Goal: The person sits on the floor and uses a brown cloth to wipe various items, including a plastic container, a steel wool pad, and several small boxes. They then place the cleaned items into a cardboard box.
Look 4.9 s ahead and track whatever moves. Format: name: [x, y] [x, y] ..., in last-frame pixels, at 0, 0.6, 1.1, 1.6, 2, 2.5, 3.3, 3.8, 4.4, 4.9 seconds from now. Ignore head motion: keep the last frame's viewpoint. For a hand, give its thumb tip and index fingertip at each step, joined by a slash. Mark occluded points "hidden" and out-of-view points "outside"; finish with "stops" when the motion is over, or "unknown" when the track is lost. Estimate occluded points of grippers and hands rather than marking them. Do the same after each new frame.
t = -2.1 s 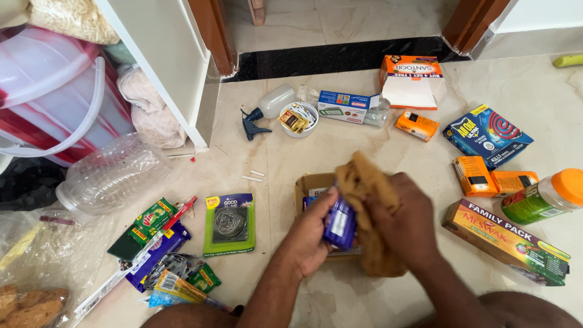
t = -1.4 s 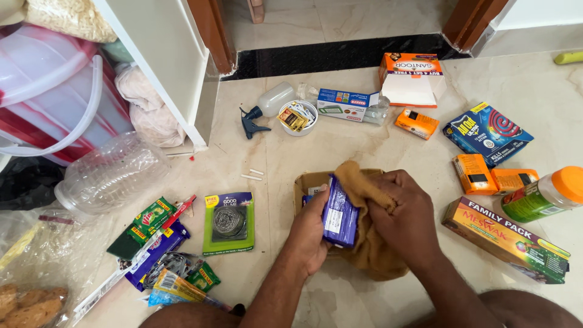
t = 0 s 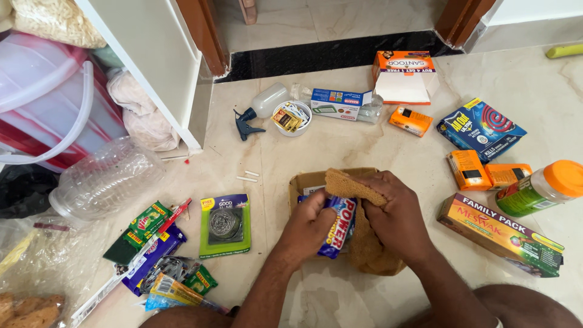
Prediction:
brown cloth: [368, 223] [377, 288] [353, 303] stops
purple Power soap packet: [338, 226] [298, 197] [318, 190] [331, 191] [323, 196] [320, 195] stops
left hand: [335, 209]/[345, 198] [293, 180]/[291, 175] [302, 191]/[292, 171] [305, 208]/[307, 183] [315, 243]/[312, 201] [305, 234]/[310, 204] [307, 226]/[312, 211] [314, 244]/[312, 197] [309, 241]/[312, 200] [303, 229]/[306, 199]
right hand: [366, 200]/[353, 176] [350, 276]/[340, 259] [342, 206]/[348, 192] [345, 191]/[355, 179] [343, 198]/[347, 184] [332, 236]/[330, 196] [335, 225]/[334, 211] [332, 217]/[335, 192] [335, 216]/[336, 195] [335, 242]/[333, 195]

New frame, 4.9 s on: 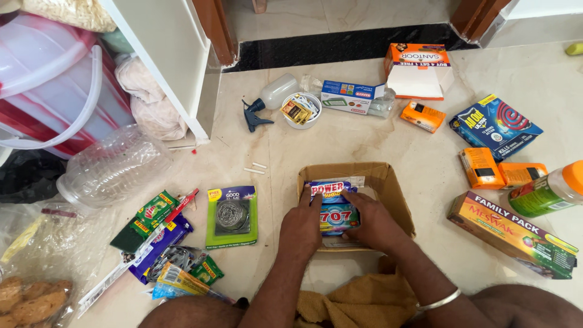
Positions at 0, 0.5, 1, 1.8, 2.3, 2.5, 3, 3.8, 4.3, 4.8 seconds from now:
brown cloth: [361, 301] [361, 301] [361, 301] [374, 289] [332, 269] [350, 230] [351, 256] [355, 239] [350, 240] [349, 232]
green Vim soap packet: [157, 209] [157, 209] [157, 209] [162, 199] [263, 172] [319, 170] [253, 178] [295, 188] [325, 195] [329, 199]
left hand: [313, 223]/[317, 193] [314, 229]/[319, 192] [333, 234]/[321, 191] [163, 217]/[156, 195] [258, 197]/[252, 150] [296, 193]/[307, 143] [262, 193]/[243, 164] [351, 203]/[351, 180] [342, 204]/[337, 169] [329, 189]/[340, 171]
right hand: [345, 238]/[344, 190] [348, 232]/[349, 185] [340, 236]/[343, 189] [313, 309]/[310, 300] [354, 238]/[345, 228] [391, 188]/[388, 179] [364, 213]/[358, 206] [351, 209]/[345, 194] [364, 206]/[346, 189] [353, 212]/[339, 197]

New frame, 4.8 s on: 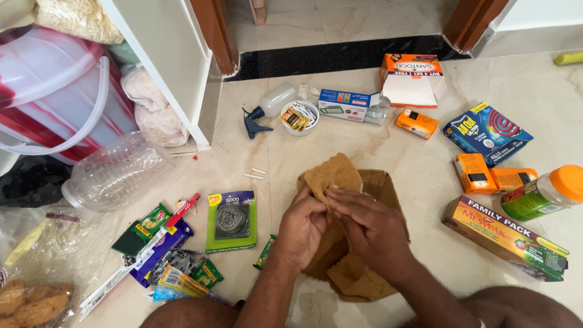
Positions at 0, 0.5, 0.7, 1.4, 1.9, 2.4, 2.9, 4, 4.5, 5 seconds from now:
brown cloth: [341, 235] [344, 241] [350, 232] [338, 241] [345, 244] [343, 245] [346, 244] [349, 252] [353, 256] [367, 238]
green Vim soap packet: [320, 202] [323, 206] [325, 207] [320, 204] [316, 202] [311, 210] [322, 206] [325, 192] [327, 196] [323, 188]
left hand: [320, 193]/[332, 176] [316, 183]/[330, 173] [320, 186]/[335, 180] [301, 179]/[324, 173] [296, 178]/[318, 177] [300, 183]/[328, 170] [303, 181]/[330, 182] [345, 219]/[322, 154] [324, 197]/[324, 179] [325, 201]/[324, 176]
right hand: [343, 215]/[330, 201] [331, 213]/[339, 186] [337, 206]/[349, 171] [328, 215]/[326, 199] [347, 210]/[342, 186] [347, 215]/[333, 195] [350, 212]/[345, 189] [347, 220]/[346, 213] [342, 213]/[341, 212] [389, 177]/[378, 178]

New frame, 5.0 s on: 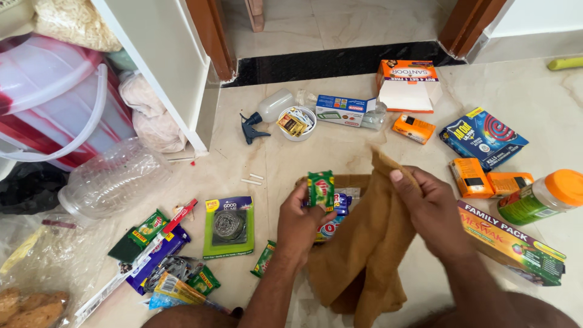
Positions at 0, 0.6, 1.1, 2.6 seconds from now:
brown cloth: [366, 241] [347, 248] [349, 251] [354, 249]
green Vim soap packet: [321, 191] [321, 205] [317, 205] [334, 197]
left hand: [324, 205]/[323, 180] [327, 205]/[325, 191] [329, 211]/[323, 169] [328, 196]/[326, 185]
right hand: [387, 180]/[376, 181] [356, 208]/[343, 184] [358, 211]/[342, 191] [361, 191]/[353, 188]

